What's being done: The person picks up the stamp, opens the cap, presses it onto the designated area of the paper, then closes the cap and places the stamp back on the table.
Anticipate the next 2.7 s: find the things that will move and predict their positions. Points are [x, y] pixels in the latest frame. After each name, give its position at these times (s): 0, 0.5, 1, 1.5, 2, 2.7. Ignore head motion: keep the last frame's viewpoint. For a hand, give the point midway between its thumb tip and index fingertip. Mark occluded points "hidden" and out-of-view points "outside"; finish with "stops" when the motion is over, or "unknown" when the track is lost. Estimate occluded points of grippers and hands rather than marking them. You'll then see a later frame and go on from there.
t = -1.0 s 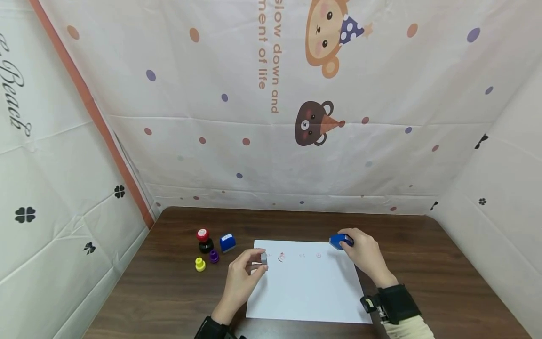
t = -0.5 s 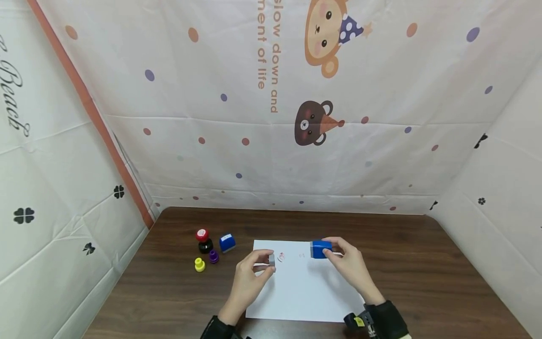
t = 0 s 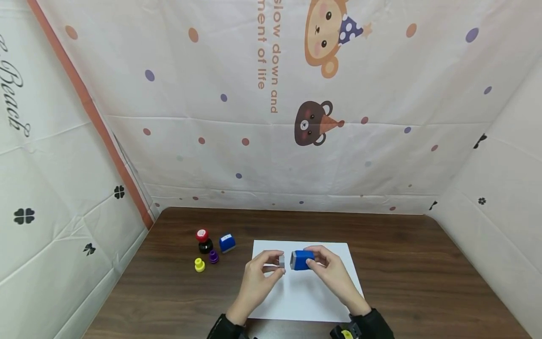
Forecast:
blue rectangular stamp: [302, 260] [297, 267] [293, 269] [288, 270] [284, 272] hidden
right hand: [308, 259] [301, 264] [294, 268] [290, 269] [283, 270] unknown

